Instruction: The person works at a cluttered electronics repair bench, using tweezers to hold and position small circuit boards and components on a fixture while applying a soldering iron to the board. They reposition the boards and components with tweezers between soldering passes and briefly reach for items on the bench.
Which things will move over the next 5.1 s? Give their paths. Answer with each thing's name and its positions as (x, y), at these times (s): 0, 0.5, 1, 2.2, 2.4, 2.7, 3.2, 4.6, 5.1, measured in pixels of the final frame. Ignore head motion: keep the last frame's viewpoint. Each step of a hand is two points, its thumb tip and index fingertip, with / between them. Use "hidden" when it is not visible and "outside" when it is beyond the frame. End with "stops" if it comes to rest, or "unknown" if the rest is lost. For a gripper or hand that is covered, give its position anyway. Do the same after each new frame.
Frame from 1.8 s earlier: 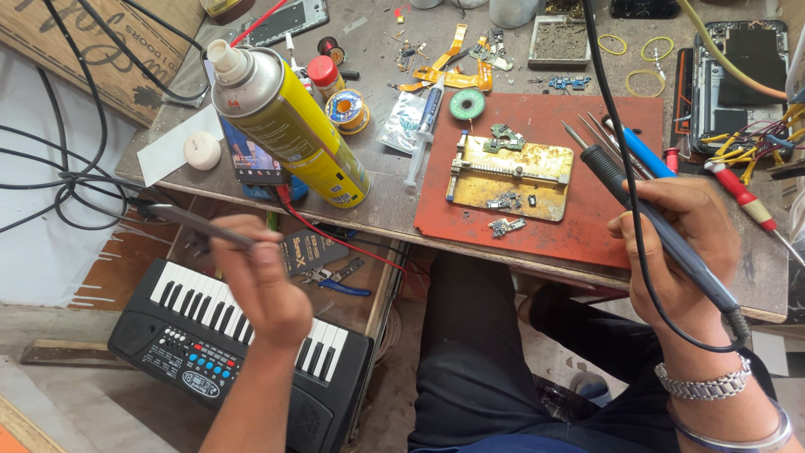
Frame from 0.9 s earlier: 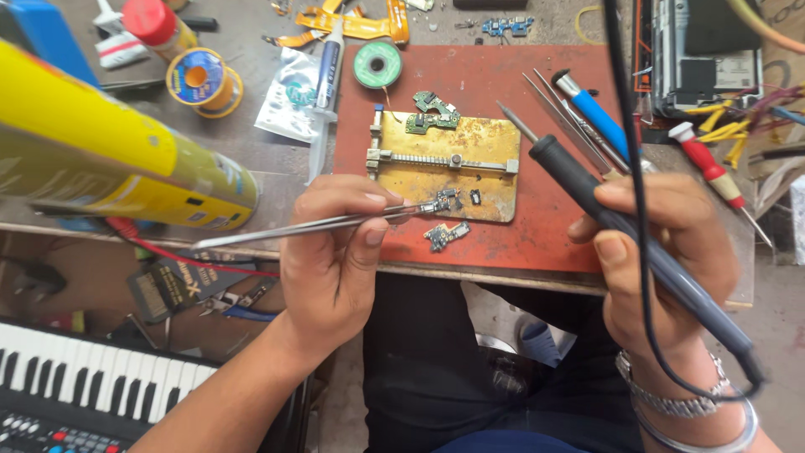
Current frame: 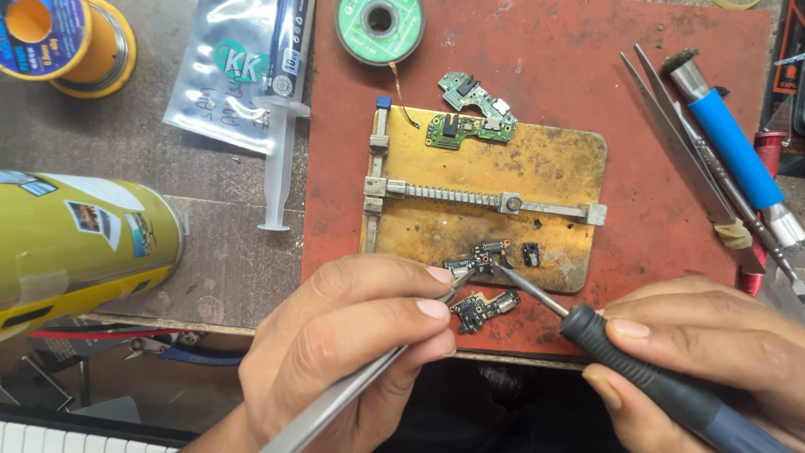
metal tweezers: (355, 384) (380, 380) (384, 380) (388, 387) (391, 386) (392, 386) (389, 384) hidden (372, 371)
soldering iron: (673, 396) (655, 408) (651, 407) stops
left hand: (454, 330)/(420, 303) (468, 337)/(428, 311) (471, 333)/(432, 314) (479, 344)/(436, 314) (481, 344)/(439, 314) (482, 342)/(442, 314) (477, 334)/(438, 313) unknown
right hand: (589, 367)/(629, 320) (568, 368)/(601, 345) (572, 382)/(590, 351) (573, 384)/(589, 347) (573, 381)/(589, 349) (576, 393)/(588, 347) (579, 402)/(589, 348) (585, 413)/(585, 345) (572, 390)/(584, 345)

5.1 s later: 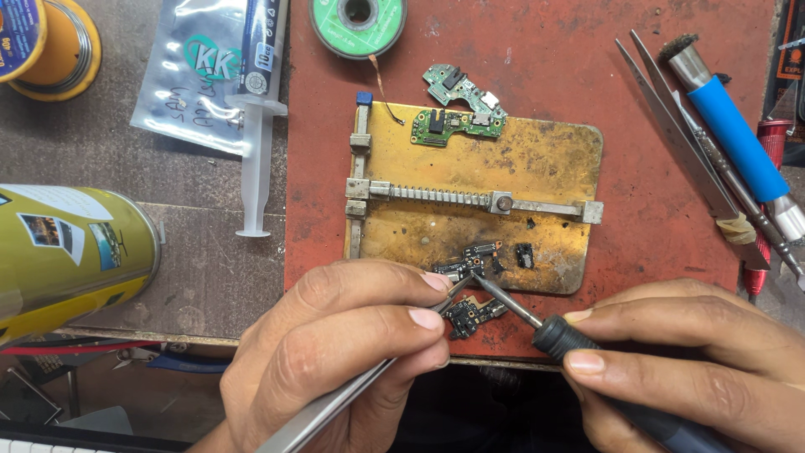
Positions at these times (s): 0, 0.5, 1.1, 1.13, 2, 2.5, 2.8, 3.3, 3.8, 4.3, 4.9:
metal tweezers: (355, 386) (359, 386) (358, 382) (359, 382) (359, 378) (359, 380) (355, 375) (354, 374) (355, 367) (364, 368) (353, 370)
soldering iron: (648, 409) (645, 408) (644, 410) (644, 411) (640, 411) (641, 413) (640, 412) (641, 413) (634, 413) stops
left hand: (452, 337)/(409, 311) (448, 337)/(411, 314) (445, 333)/(407, 311) (445, 333)/(407, 311) (447, 327)/(410, 311) (445, 329)/(412, 314) (447, 329)/(409, 311) (447, 334)/(407, 308) (444, 325)/(404, 303) stops
right hand: (570, 392)/(581, 349) (567, 391)/(579, 351) (585, 415)/(578, 347) (587, 418)/(577, 348) (600, 418)/(572, 351) (579, 410)/(569, 351) (601, 420)/(573, 352) (600, 424)/(574, 351) (586, 418)/(565, 354) (555, 389)/(561, 356) (555, 382)/(561, 353)

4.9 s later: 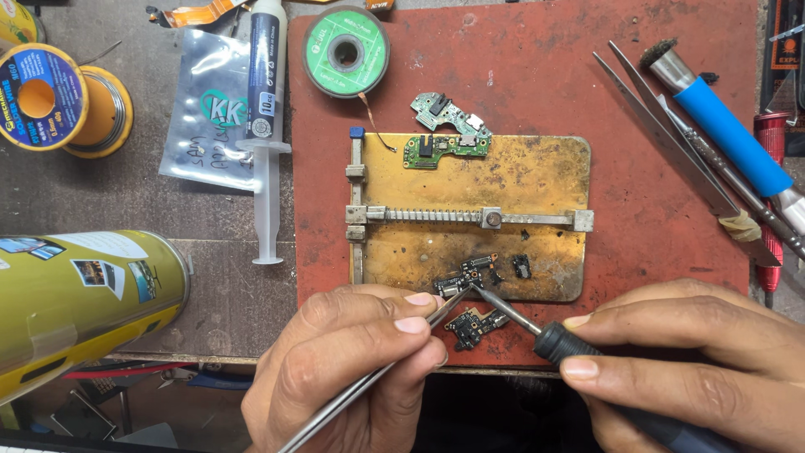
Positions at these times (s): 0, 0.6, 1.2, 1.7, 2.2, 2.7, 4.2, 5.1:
metal tweezers: (361, 384) (371, 386) (371, 386) (371, 388) (368, 385) (372, 387) (381, 395) (365, 387)
left hand: (444, 334)/(400, 320) (446, 338)/(402, 321) (444, 342)/(399, 324) (443, 341)/(401, 324) (441, 343)/(401, 323) (443, 345)/(403, 322) (445, 358)/(399, 339) (436, 342)/(401, 329)
right hand: (573, 388)/(571, 359) (575, 396)/(571, 360) (570, 387)/(574, 359) (571, 392)/(570, 356) (602, 422)/(574, 356) (582, 407)/(575, 359) (584, 410)/(577, 349) (598, 424)/(576, 353)

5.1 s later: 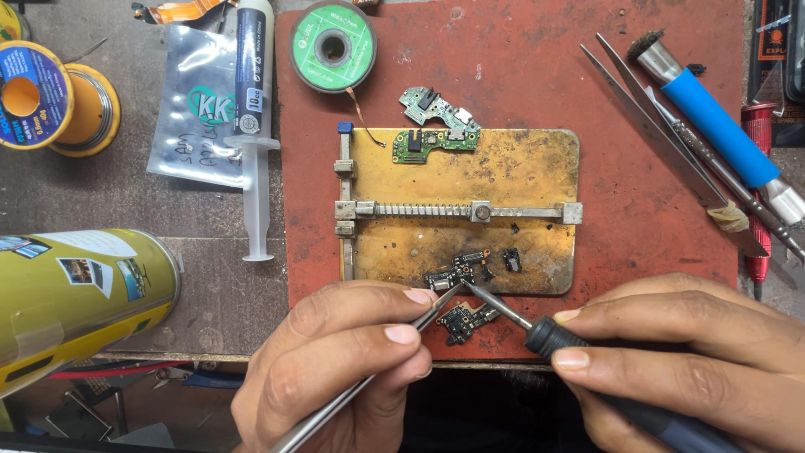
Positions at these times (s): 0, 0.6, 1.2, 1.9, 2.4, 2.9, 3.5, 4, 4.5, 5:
metal tweezers: (355, 389) (347, 384) (345, 383) (355, 377) (356, 375) (303, 391) (312, 316) (307, 353) (315, 346) (321, 354)
soldering iron: (642, 409) (638, 407) (638, 405) (642, 404) (640, 404) (686, 415) (737, 376) (735, 320) (735, 273) (769, 290)
left hand: (427, 342)/(391, 330) (427, 340)/(386, 324) (422, 338)/(386, 324) (429, 334)/(389, 320) (430, 333)/(390, 317) (419, 331)/(380, 311) (401, 288)/(386, 272) (392, 338)/(379, 309) (392, 339)/(385, 321) (392, 346)/(385, 338)
right hand: (592, 420)/(569, 350) (588, 415)/(564, 346) (579, 404)/(566, 344) (568, 379)/(569, 341) (568, 387)/(569, 341) (576, 355)/(581, 318) (586, 308)/(606, 266) (594, 271)/(607, 225) (604, 241)/(613, 187) (626, 240)/(646, 194)

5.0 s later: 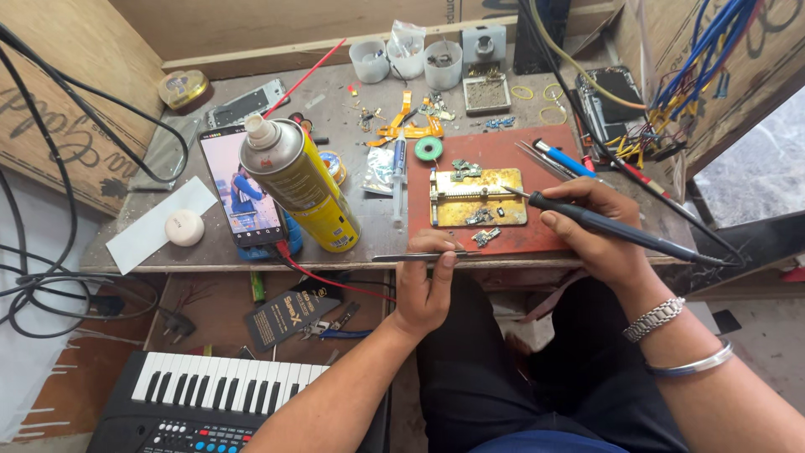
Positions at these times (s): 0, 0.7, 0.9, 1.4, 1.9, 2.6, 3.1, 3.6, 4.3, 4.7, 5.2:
metal tweezers: (421, 257) (424, 272) (423, 273) (421, 271) (410, 269) (220, 273) (240, 227) (225, 238) (223, 261) stops
left hand: (451, 253)/(448, 246) (455, 265)/(450, 258) (455, 265)/(450, 257) (456, 263)/(448, 258) (451, 265)/(441, 262) (257, 258)/(251, 248) (256, 224)/(249, 221) (243, 236)/(238, 229) (234, 248)/(220, 243) stops

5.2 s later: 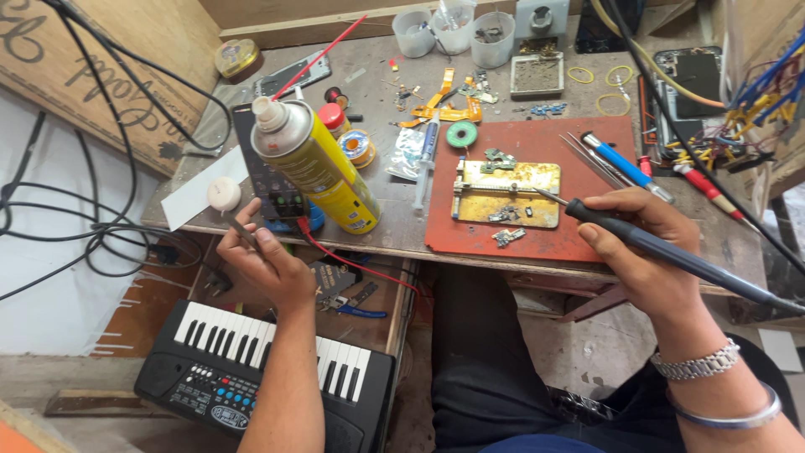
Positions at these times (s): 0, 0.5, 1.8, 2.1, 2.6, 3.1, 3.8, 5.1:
metal tweezers: (244, 234) (244, 238) (263, 224) (257, 230) (249, 210) (228, 160) (255, 229) (271, 236)
left hand: (255, 221)/(247, 216) (258, 220)/(251, 224) (277, 215)/(262, 211) (272, 217)/(256, 210) (266, 196)/(251, 186) (244, 149)/(239, 139) (269, 228)/(272, 217) (287, 236)/(286, 220)

